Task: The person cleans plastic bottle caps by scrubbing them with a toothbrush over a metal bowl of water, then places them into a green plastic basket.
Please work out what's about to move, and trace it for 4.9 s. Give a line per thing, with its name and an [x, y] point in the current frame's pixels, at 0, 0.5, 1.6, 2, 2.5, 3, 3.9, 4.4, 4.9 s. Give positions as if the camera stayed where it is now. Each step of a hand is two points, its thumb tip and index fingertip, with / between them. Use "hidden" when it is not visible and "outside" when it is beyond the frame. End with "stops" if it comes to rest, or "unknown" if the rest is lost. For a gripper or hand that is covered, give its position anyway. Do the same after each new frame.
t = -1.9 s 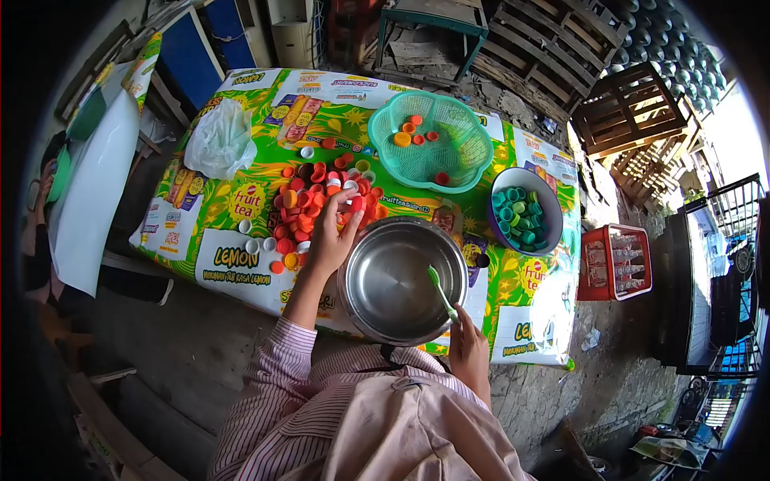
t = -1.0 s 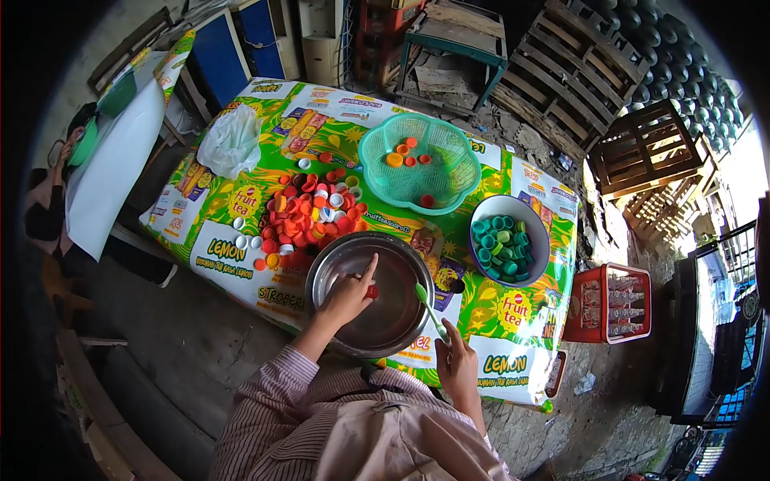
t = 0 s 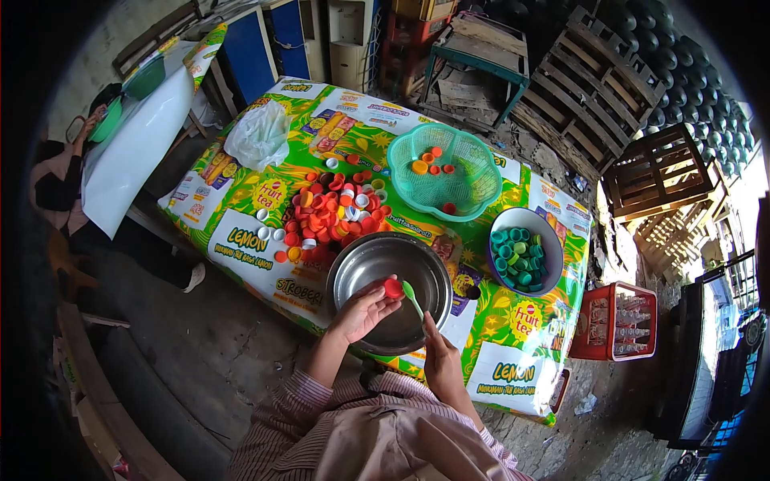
red bottle cap: [393, 289] [394, 289] [385, 283] [395, 293] [401, 301] [392, 293] [392, 284] [388, 286] [435, 202]
left hand: [379, 287]/[393, 275] [382, 288]/[397, 276] [375, 283]/[387, 279] [391, 293]/[397, 289] [405, 305]/[401, 298] [393, 306]/[368, 256] [390, 295]/[356, 239] [387, 296]/[373, 236] [435, 206]/[433, 202]
right hand: [425, 344]/[424, 314] [425, 333]/[429, 302] [429, 334]/[433, 304] [437, 339]/[437, 304] [434, 347]/[434, 315] [424, 347]/[421, 316] [419, 335]/[426, 306] [412, 340]/[419, 311] [400, 352]/[418, 328]

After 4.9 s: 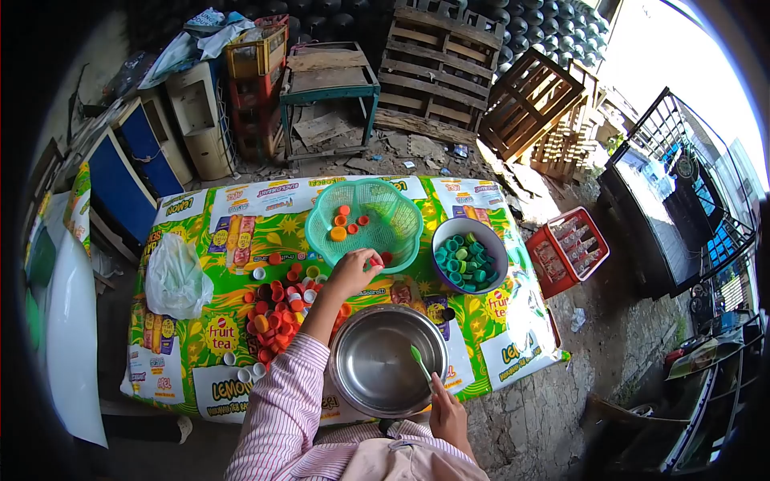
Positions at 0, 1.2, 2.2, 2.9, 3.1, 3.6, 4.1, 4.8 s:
green toothbrush: [426, 372] [421, 358] [449, 352] [430, 369] [432, 363] [415, 364] stops
red bottle cap: hidden hidden [385, 368] [406, 360] [401, 364] [389, 361] [384, 355] [389, 354]
left hand: [382, 269]/[377, 265] [330, 318]/[325, 310] [383, 376]/[384, 363] [399, 369]/[400, 361] [398, 372]/[401, 363] [385, 369]/[387, 359] [381, 361]/[381, 350] [381, 359]/[384, 347]
right hand: [434, 399]/[435, 375] [429, 385]/[429, 362] [464, 372]/[459, 352] [457, 381]/[443, 363] [456, 378]/[445, 359] [440, 380]/[428, 362] [442, 376]/[432, 352] [440, 383]/[427, 361]

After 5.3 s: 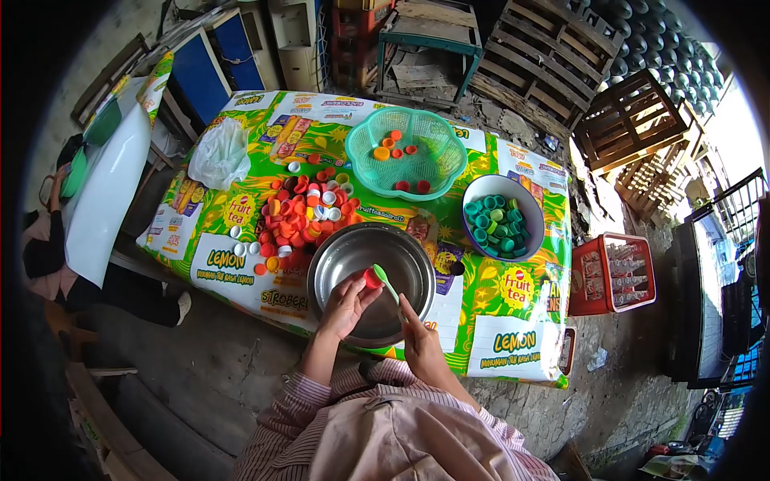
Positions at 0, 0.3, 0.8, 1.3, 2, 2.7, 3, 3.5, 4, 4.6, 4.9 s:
green toothbrush: [392, 292] [395, 292] [392, 291] [398, 291] [383, 293] [394, 298] [405, 301] [389, 303] [407, 285] [406, 287] [406, 296]
left hand: [360, 278]/[370, 268] [359, 278]/[371, 270] [357, 280]/[369, 271] [357, 274]/[370, 264] [346, 276]/[362, 270] [363, 265]/[379, 289] [368, 264]/[380, 294] [363, 265]/[379, 293] [354, 263]/[375, 285] [357, 281]/[362, 262] [354, 289]/[356, 269]
right hand: [404, 330]/[404, 295] [406, 328]/[407, 293] [405, 327]/[405, 296] [411, 328]/[410, 296] [400, 329]/[395, 296] [417, 333]/[407, 301] [430, 332]/[419, 300] [416, 334]/[407, 302] [418, 324]/[419, 292] [406, 320]/[416, 293] [403, 327]/[413, 302]

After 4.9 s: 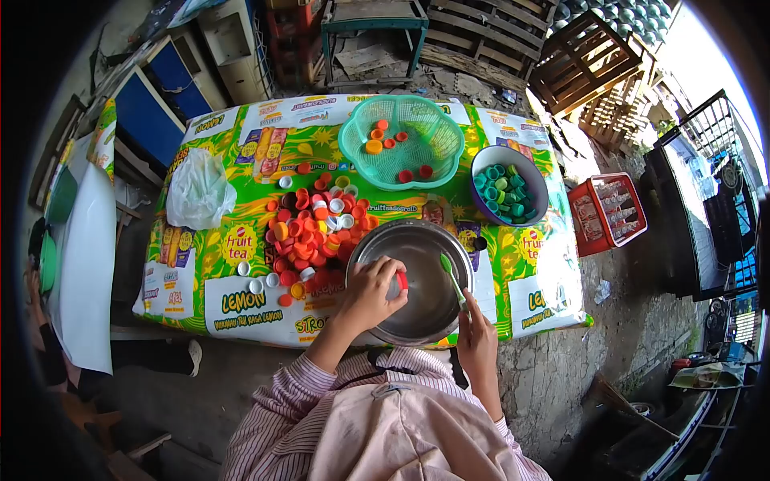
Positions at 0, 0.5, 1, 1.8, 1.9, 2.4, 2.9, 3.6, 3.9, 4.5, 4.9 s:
green toothbrush: [456, 285] [458, 288] [458, 294] [434, 281] [430, 281] [430, 287] [450, 285] [473, 289] [474, 286] [455, 286] [438, 294]
red bottle cap: [402, 279] [398, 249] [413, 163] [408, 170] stops
red bottle cap: hidden hidden hidden hidden hidden hidden [366, 282] [412, 283] [410, 285] [425, 277] [415, 273]
left hand: [404, 294]/[401, 273] [402, 260]/[398, 246] [417, 172]/[413, 129] [338, 267]/[330, 248] [335, 260]/[322, 243] [325, 257]/[307, 230] [358, 279]/[357, 272] [418, 290]/[411, 274] [413, 294]/[411, 275] [416, 279]/[421, 277] [403, 279]/[414, 271]
right hand: [461, 315]/[465, 290] [462, 319]/[468, 299] [460, 324]/[469, 305] [444, 308]/[447, 287] [441, 310]/[444, 288] [446, 315]/[446, 290] [472, 310]/[466, 286] [489, 309]/[484, 289] [490, 309]/[486, 289] [472, 314]/[468, 287] [462, 320]/[452, 296]

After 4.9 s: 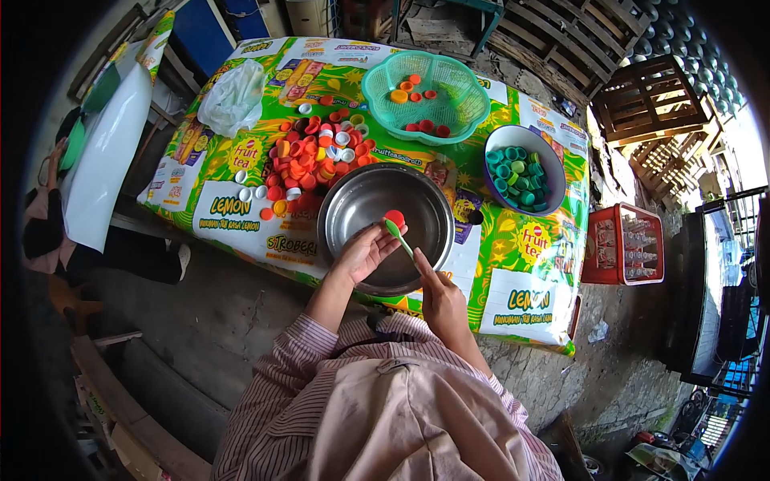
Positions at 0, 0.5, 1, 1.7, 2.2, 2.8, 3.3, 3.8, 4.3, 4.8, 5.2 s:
green toothbrush: [405, 245] [405, 242] [404, 235] [403, 242] [411, 237] [404, 240] [407, 237] [409, 235] [409, 238] [410, 239] [426, 242]
right hand: [424, 283]/[419, 251] [422, 279]/[417, 248] [415, 274]/[410, 242] [419, 276]/[417, 245] [416, 275]/[418, 243] [418, 275]/[416, 243] [421, 271]/[418, 240] [419, 271]/[421, 239] [419, 274]/[421, 242] [424, 276]/[423, 244] [435, 282]/[451, 247]

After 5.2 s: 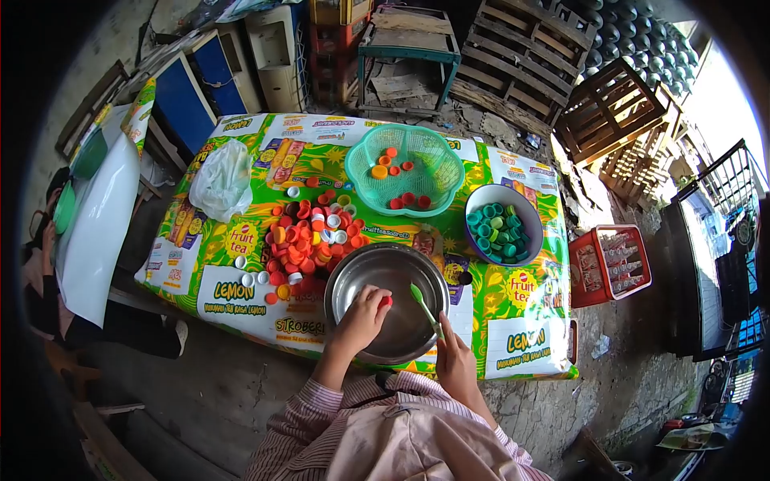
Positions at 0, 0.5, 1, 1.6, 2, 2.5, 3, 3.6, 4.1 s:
green toothbrush: [427, 313] [423, 319] [417, 329] [420, 324] [413, 324] [401, 327] [385, 323] [390, 319] [421, 335]
red bottle cap: [385, 302] [379, 304] [392, 237] [402, 205] stops
orange bottle cap: hidden hidden hidden hidden hidden hidden hidden [297, 282] [376, 312]
left hand: [388, 306]/[388, 293] [378, 313]/[377, 267] [388, 243]/[386, 221] [405, 182]/[397, 155] [308, 229]/[304, 213] [293, 294]/[285, 277] [299, 301]/[293, 288] [289, 286]/[293, 282] [376, 316]/[392, 270]
right hand: [439, 345]/[449, 315] [428, 350]/[438, 325] [423, 359]/[432, 337] [428, 355]/[435, 334] [424, 354]/[428, 330] [411, 356]/[414, 333] [395, 351]/[397, 328] [396, 349]/[401, 328] [421, 365]/[430, 346]

